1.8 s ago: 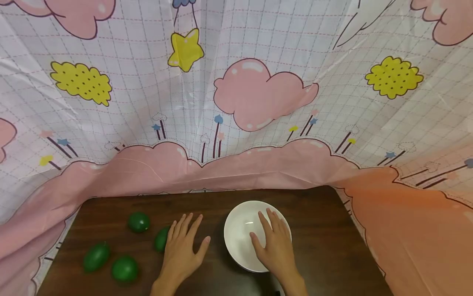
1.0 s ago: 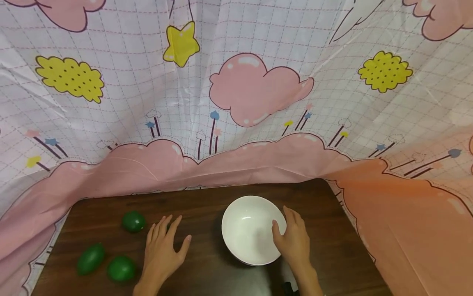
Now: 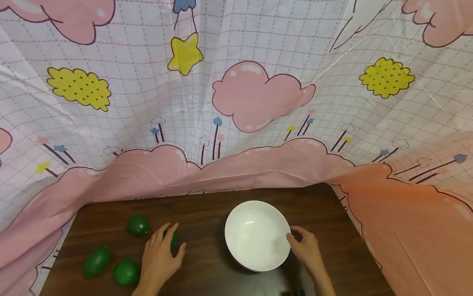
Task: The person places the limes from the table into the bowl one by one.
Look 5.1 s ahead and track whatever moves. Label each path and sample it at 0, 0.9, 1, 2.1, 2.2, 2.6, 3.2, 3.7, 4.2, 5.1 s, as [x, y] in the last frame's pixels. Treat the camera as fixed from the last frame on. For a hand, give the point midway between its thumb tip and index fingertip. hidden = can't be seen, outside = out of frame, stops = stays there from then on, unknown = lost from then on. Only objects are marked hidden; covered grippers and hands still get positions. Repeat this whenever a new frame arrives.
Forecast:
green lime: [166, 242] [166, 242] [166, 242] [168, 241] [168, 241] [171, 240] [180, 238] [185, 236] [193, 233] [209, 227]
left hand: [186, 232] [177, 236] [177, 236] [178, 235] [179, 234] [182, 234] [190, 232] [195, 229] [202, 229] [217, 223]

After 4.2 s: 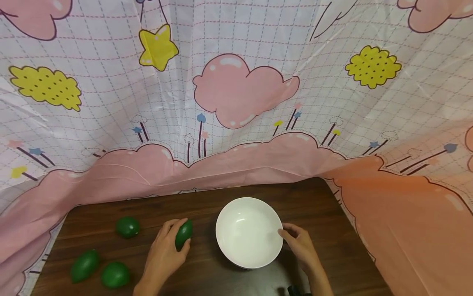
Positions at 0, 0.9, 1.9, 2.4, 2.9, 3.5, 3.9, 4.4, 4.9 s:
green lime: [182, 234] [198, 227] [209, 225] [216, 222] [223, 221] [233, 220] [236, 219] [239, 219] [244, 218]
left hand: [192, 228] [207, 222] [219, 220] [226, 217] [233, 218] [243, 218] [246, 218] [249, 219] [255, 218]

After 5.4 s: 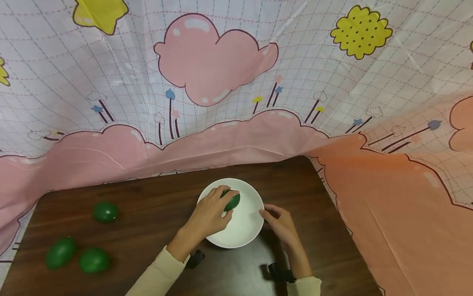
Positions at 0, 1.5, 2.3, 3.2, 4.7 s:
left hand: [239, 201] [193, 202] [153, 210] [130, 234] [110, 256]

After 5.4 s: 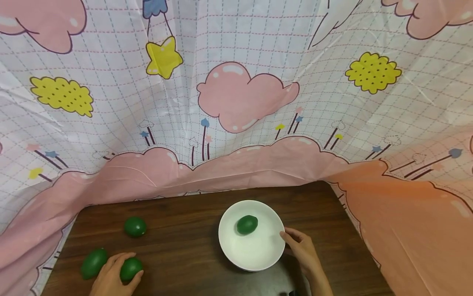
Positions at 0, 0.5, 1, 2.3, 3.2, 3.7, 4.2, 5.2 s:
green lime: [129, 269] [136, 264] [142, 260] [162, 245] [172, 242] [178, 239] [183, 237] [195, 234]
left hand: [146, 261] [152, 255] [156, 250] [170, 236] [181, 235] [187, 232] [192, 230] [204, 229]

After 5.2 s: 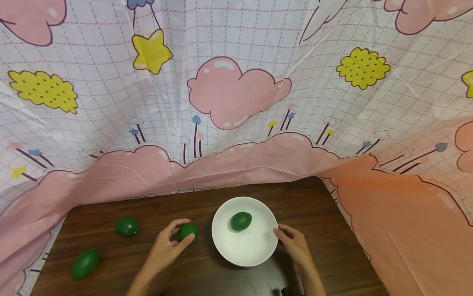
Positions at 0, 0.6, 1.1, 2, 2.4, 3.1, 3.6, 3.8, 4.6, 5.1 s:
green lime: [188, 233] [194, 229] [198, 227] [207, 225] [213, 223] [217, 223] [220, 225] [221, 226] [224, 228] [240, 246]
left hand: [197, 227] [203, 224] [207, 223] [216, 220] [221, 220] [227, 220] [232, 223] [233, 225] [237, 228] [225, 222]

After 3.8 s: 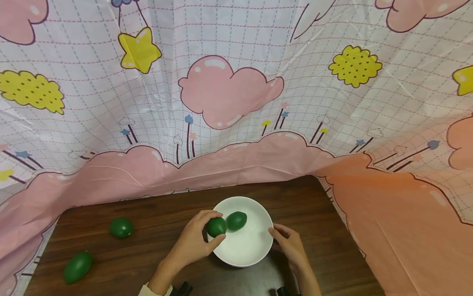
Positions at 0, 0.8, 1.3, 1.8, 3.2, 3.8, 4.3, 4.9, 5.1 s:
green lime: [216, 227] [219, 229] [236, 246] stops
left hand: [228, 225] [232, 229] [220, 222] [196, 220] [151, 220] [146, 220] [144, 222] [139, 223] [134, 222]

